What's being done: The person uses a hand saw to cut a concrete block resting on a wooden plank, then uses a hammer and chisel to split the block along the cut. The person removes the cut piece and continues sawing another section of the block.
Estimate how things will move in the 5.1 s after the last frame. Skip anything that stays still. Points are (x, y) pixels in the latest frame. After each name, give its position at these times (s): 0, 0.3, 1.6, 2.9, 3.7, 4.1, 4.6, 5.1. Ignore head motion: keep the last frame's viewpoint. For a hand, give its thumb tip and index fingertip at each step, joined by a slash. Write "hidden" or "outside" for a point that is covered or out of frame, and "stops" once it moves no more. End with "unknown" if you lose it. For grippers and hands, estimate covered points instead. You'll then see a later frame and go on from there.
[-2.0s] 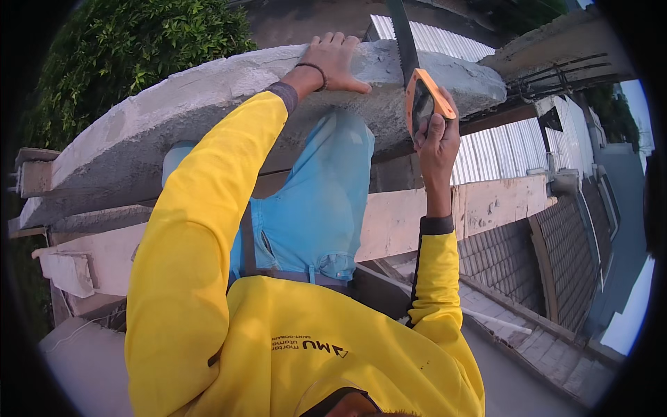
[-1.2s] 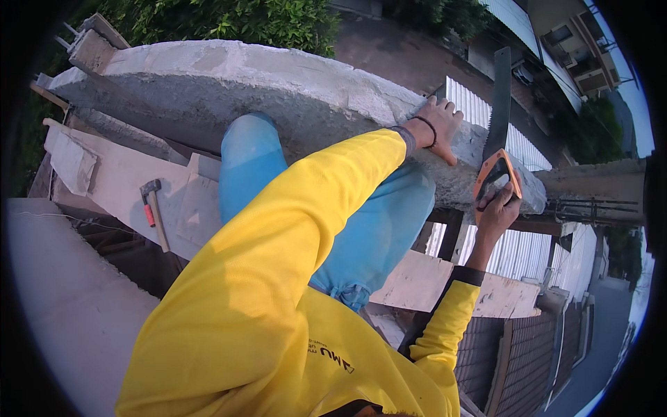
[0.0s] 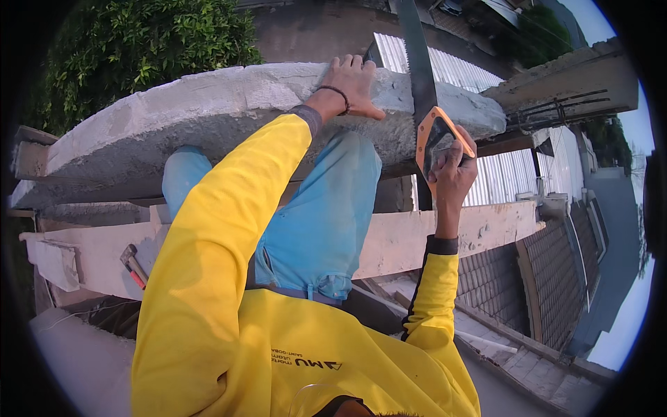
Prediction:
hand saw with orange handle: (425, 96) (423, 94) (422, 157) (420, 103) (426, 173) (425, 90) (430, 164) (425, 174)
left hand: (377, 113)/(368, 65) (376, 113)/(367, 65) (373, 114)/(367, 66) (373, 114)/(368, 65) (393, 119)/(378, 71) (389, 117)/(376, 69) (387, 120)/(373, 72) (381, 119)/(368, 70)
right hand: (458, 147)/(455, 134) (451, 149)/(455, 127) (437, 238)/(440, 220) (436, 163)/(440, 148) (440, 192)/(448, 173) (453, 127)/(450, 120) (446, 208)/(449, 189) (446, 261)/(454, 239)

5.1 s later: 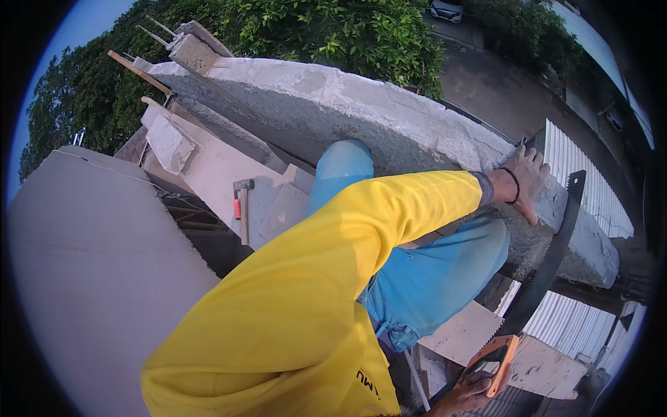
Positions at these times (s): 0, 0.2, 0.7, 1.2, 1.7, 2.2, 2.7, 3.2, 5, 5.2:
hand saw with orange handle: (534, 292) (554, 247) (537, 285) (522, 309) (517, 318) (550, 248) (539, 279) (523, 308) (517, 314) (532, 286)
right hand: (495, 375)/(514, 361) (538, 314)/(551, 300) (518, 346)/(537, 327) (486, 382)/(513, 363) (488, 381)/(513, 366) (528, 313)/(545, 292) (510, 351)/(530, 327) (487, 383)/(514, 356) (498, 365)/(505, 351) (514, 338)/(522, 326)

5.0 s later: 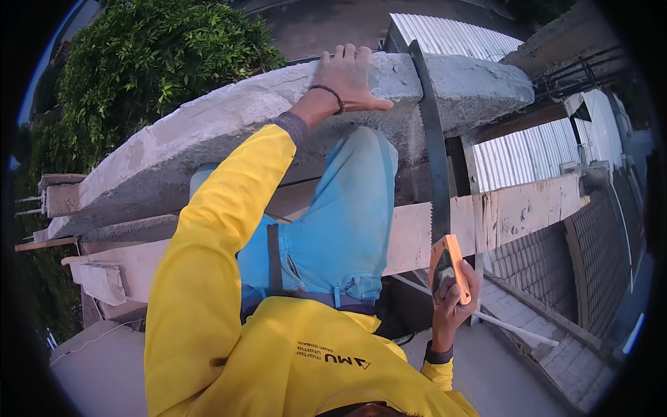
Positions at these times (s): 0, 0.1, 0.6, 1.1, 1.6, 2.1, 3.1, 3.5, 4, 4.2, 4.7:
hand saw with orange handle: (440, 193) (435, 157) (443, 199) (442, 199) (436, 178) (432, 150) (427, 107) (421, 126) (440, 187) (424, 106) (418, 104)
right hand: (459, 252)/(461, 231) (457, 216)/(459, 198) (458, 269)/(464, 245) (455, 271)/(461, 252) (452, 246)/(457, 230) (448, 222)/(453, 209) (451, 165)/(455, 154) (450, 174)/(455, 156) (455, 246)/(464, 230) (445, 154)/(451, 143) (455, 135)/(456, 124)

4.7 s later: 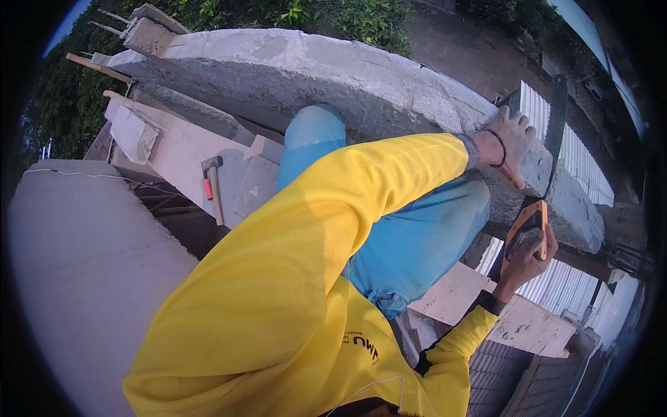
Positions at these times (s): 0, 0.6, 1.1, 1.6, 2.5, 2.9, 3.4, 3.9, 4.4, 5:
hand saw with orange handle: (534, 201) (533, 203) (533, 202) (533, 199) (516, 257) (528, 211) (529, 200) (531, 199) (517, 230) (521, 225)
right hand: (541, 245)/(545, 236) (529, 217)/(535, 209) (534, 234)/(540, 225) (543, 229)/(549, 219) (515, 286)/(524, 272) (531, 260)/(538, 246) (540, 238)/(544, 224) (534, 246)/(538, 231) (504, 287)/(515, 276) (513, 270)/(526, 260)

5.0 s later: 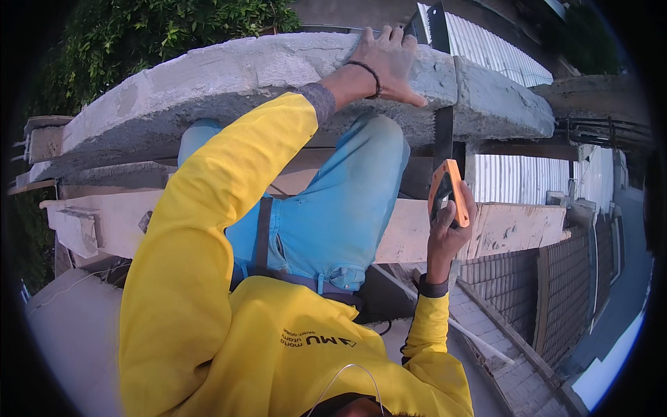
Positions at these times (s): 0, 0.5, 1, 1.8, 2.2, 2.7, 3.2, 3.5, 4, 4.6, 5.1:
hand saw with orange handle: (443, 144) (441, 114) (441, 122) (440, 139) (443, 111) (442, 131) (443, 185) (437, 130) (438, 116) (438, 207) (433, 171)
left hand: (416, 100)/(405, 39) (413, 97)/(405, 36) (414, 100)/(405, 39) (415, 100)/(409, 40) (413, 97)/(405, 37) (414, 99)/(404, 39) (413, 99)/(403, 39) (412, 97)/(406, 37) (415, 102)/(405, 40) (404, 93)/(402, 39) (426, 80)/(424, 41)
right hand: (455, 195)/(467, 177) (449, 178)/(452, 154) (450, 190)/(462, 171) (442, 217)/(452, 201) (449, 156)/(462, 139) (456, 191)/(467, 169) (450, 235)/(462, 215) (437, 204)/(447, 189) (444, 161)/(456, 145) (454, 270)/(439, 262) (445, 241)/(433, 232)

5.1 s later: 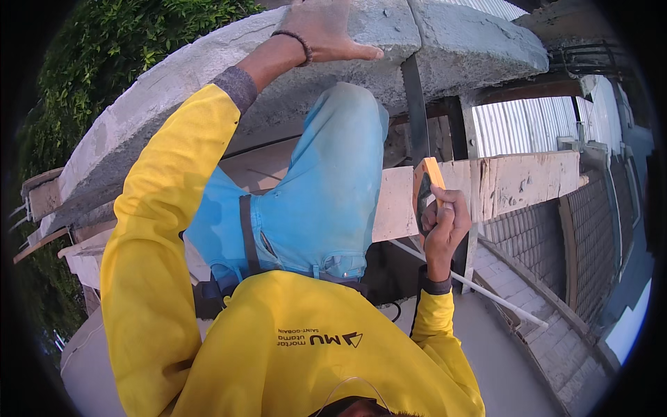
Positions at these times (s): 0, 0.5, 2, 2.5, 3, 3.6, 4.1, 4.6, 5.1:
hand saw with orange handle: (418, 130) (413, 104) (405, 80) (406, 93) (417, 133) (405, 91) (419, 145) (419, 154) (416, 142)
left hand: (381, 31)/outside (367, 54)/outside (373, 50)/outside unknown
right hand: (446, 208)/(431, 200) (442, 183)/(427, 174) (434, 146)/(420, 136) (444, 162)/(428, 152) (445, 178)/(427, 171) (444, 162)/(428, 151) (443, 199)/(427, 190) (450, 219)/(432, 211) (443, 210)/(428, 204)

